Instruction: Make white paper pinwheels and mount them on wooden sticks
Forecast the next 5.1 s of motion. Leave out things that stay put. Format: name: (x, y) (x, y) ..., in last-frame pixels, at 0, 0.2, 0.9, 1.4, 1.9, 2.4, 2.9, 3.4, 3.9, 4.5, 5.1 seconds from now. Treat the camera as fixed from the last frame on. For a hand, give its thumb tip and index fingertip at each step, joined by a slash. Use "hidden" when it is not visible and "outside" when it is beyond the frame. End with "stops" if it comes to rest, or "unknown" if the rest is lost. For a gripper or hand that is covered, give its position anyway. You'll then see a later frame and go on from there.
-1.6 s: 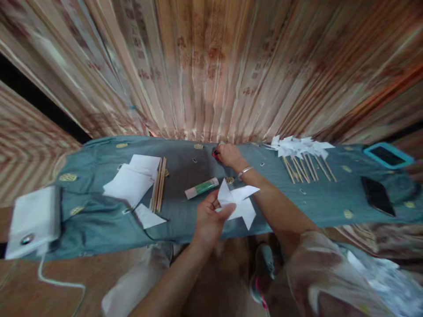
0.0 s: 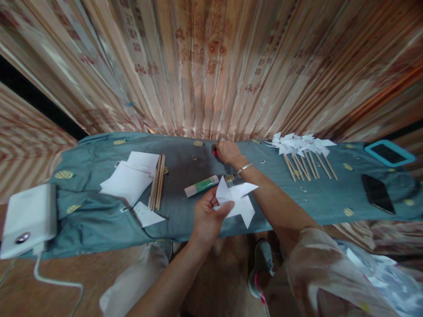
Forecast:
white paper pinwheel: (235, 199) (235, 199) (233, 199) (225, 191) (232, 189) (239, 191) (247, 200) (256, 209) stops
small metal thumbtack: hidden hidden (226, 151) (242, 186) (248, 192) (255, 201) (267, 214) (260, 218) (259, 214) stops
left hand: (238, 201)/(230, 188) (238, 200)/(230, 189) (236, 200)/(226, 189) (229, 194)/(219, 184) (234, 193)/(224, 184) (242, 195)/(232, 185) (252, 204)/(242, 192) (260, 215)/(250, 200) (266, 218)/(254, 201) (264, 216)/(254, 200) (263, 215)/(253, 197)
right hand: (218, 149)/(218, 150) (219, 149)/(218, 150) (230, 149)/(227, 149) (245, 186)/(243, 184) (253, 190)/(247, 188) (249, 192)/(244, 192) (271, 218)/(270, 217) (262, 221)/(262, 219) (261, 219)/(263, 216) (262, 218)/(262, 216) (261, 216)/(260, 213)

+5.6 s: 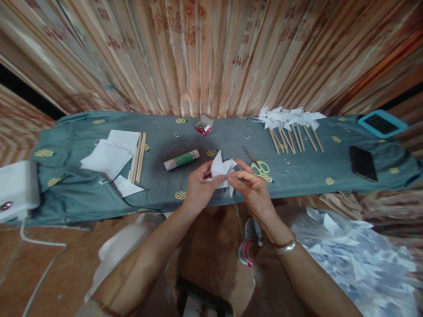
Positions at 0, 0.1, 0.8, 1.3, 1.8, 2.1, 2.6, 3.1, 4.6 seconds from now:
white paper pinwheel: (223, 172) (223, 171) (215, 168) (204, 167) (199, 169) (197, 168) (199, 168) (204, 169) (209, 173)
small metal thumbtack: (227, 177) (227, 176) hidden hidden hidden hidden hidden hidden (209, 174)
left hand: (229, 176)/(224, 164) (229, 176)/(224, 164) (219, 172)/(215, 160) (209, 172)/(204, 159) (203, 175)/(200, 161) (203, 174)/(199, 161) (205, 173)/(200, 159) (208, 173)/(203, 160) (213, 175)/(208, 170)
right hand: (228, 179)/(228, 178) (227, 178)/(228, 177) (219, 175)/(220, 174) (208, 173)/(209, 173) (203, 176)/(204, 176) (202, 175)/(202, 175) (205, 175)/(208, 173) (208, 175)/(217, 159) (210, 174)/(222, 157)

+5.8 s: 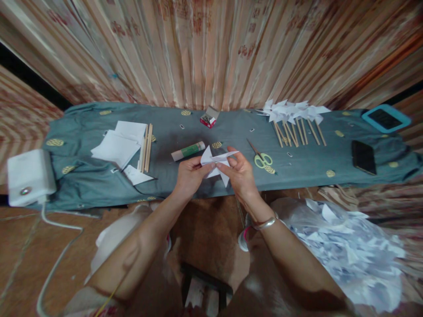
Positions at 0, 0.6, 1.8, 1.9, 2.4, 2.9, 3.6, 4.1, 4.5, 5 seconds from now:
white paper pinwheel: (217, 164) (216, 163) (222, 153) (225, 151) (226, 153) (222, 154) stops
left hand: (219, 165)/(215, 163) (218, 165)/(215, 164) (228, 153)/(221, 152) (229, 152)/(223, 150) (228, 156)/(225, 154) (226, 154)/(221, 157) stops
right hand: (217, 163)/(228, 149) (216, 164)/(226, 150) (223, 154)/(228, 144) (226, 151)/(230, 143) (228, 152)/(232, 143) (224, 155)/(228, 145) stops

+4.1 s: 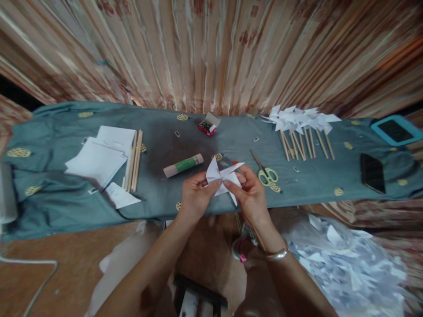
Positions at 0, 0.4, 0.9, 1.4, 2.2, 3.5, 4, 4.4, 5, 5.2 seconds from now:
white paper pinwheel: (223, 178) (222, 177) (222, 177) (223, 178) (224, 179) (225, 178) (228, 179) (229, 182) (231, 181) (233, 175)
left hand: (228, 183)/(221, 178) (228, 182)/(221, 176) (227, 181)/(221, 178) (227, 181)/(222, 178) (227, 183)/(224, 177) (230, 181)/(225, 179) (234, 185)/(227, 182) (235, 187)/(228, 181) (239, 186)/(232, 178) (239, 180)/(232, 173)
right hand: (224, 181)/(233, 165) (225, 181)/(235, 166) (225, 180)/(233, 166) (226, 181)/(234, 166) (227, 181)/(234, 165) (229, 179)/(236, 167) (231, 182)/(235, 171) (232, 185)/(234, 171) (233, 182)/(236, 172) (236, 177)/(239, 168)

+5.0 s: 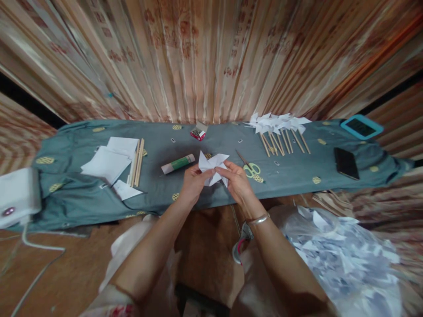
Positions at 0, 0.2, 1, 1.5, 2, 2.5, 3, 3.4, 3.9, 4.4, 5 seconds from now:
white paper pinwheel: (214, 168) (215, 164) (222, 163) (225, 165) (212, 164) (210, 164) (205, 162) (202, 164) (198, 166) (199, 166) (203, 167)
left hand: (219, 170)/(215, 166) (219, 166)/(215, 163) (201, 138)/(202, 136) (189, 156)/(190, 149) (184, 165)/(188, 159) (184, 168)/(189, 160) (203, 169)/(201, 159) (202, 166)/(199, 159) (196, 164)/(197, 159) (197, 162)/(196, 156) (190, 156)/(190, 154)
right hand: (215, 168)/(219, 163) (217, 165)/(221, 160) (223, 164)/(224, 162) (226, 166)/(228, 165) (214, 164)/(215, 161) (212, 164)/(213, 161) (206, 164)/(209, 161) (202, 164)/(205, 162) (199, 167)/(202, 164) (200, 168)/(203, 164) (203, 168)/(209, 166)

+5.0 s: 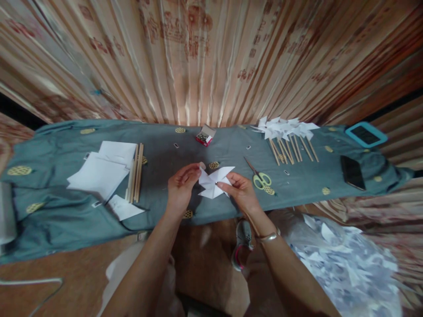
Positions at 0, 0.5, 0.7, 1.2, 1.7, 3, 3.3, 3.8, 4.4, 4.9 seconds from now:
white paper pinwheel: (215, 182) (220, 181) (219, 182) (220, 182) (221, 182) (221, 178) (223, 178) (226, 178) (228, 180) (247, 194)
wooden stick: (139, 173) (139, 173) (139, 173) (139, 173) (139, 173) (139, 173) (139, 173) (139, 169) (149, 165) (209, 195)
left hand: (202, 171)/(200, 166) (224, 188)/(217, 179) (222, 185)/(216, 177) (221, 185)/(216, 176) (223, 185)/(218, 176) (214, 179)/(211, 174) (166, 162)/(167, 157) (142, 169)/(142, 166) (147, 169)/(149, 168) (211, 198)/(207, 198)
right hand: (217, 185)/(222, 181) (222, 182)/(223, 178) (220, 183)/(221, 177) (220, 183)/(221, 176) (222, 183)/(222, 176) (222, 180)/(222, 177) (225, 180)/(224, 177) (228, 180)/(226, 177) (230, 180)/(229, 178) (251, 197)/(248, 188)

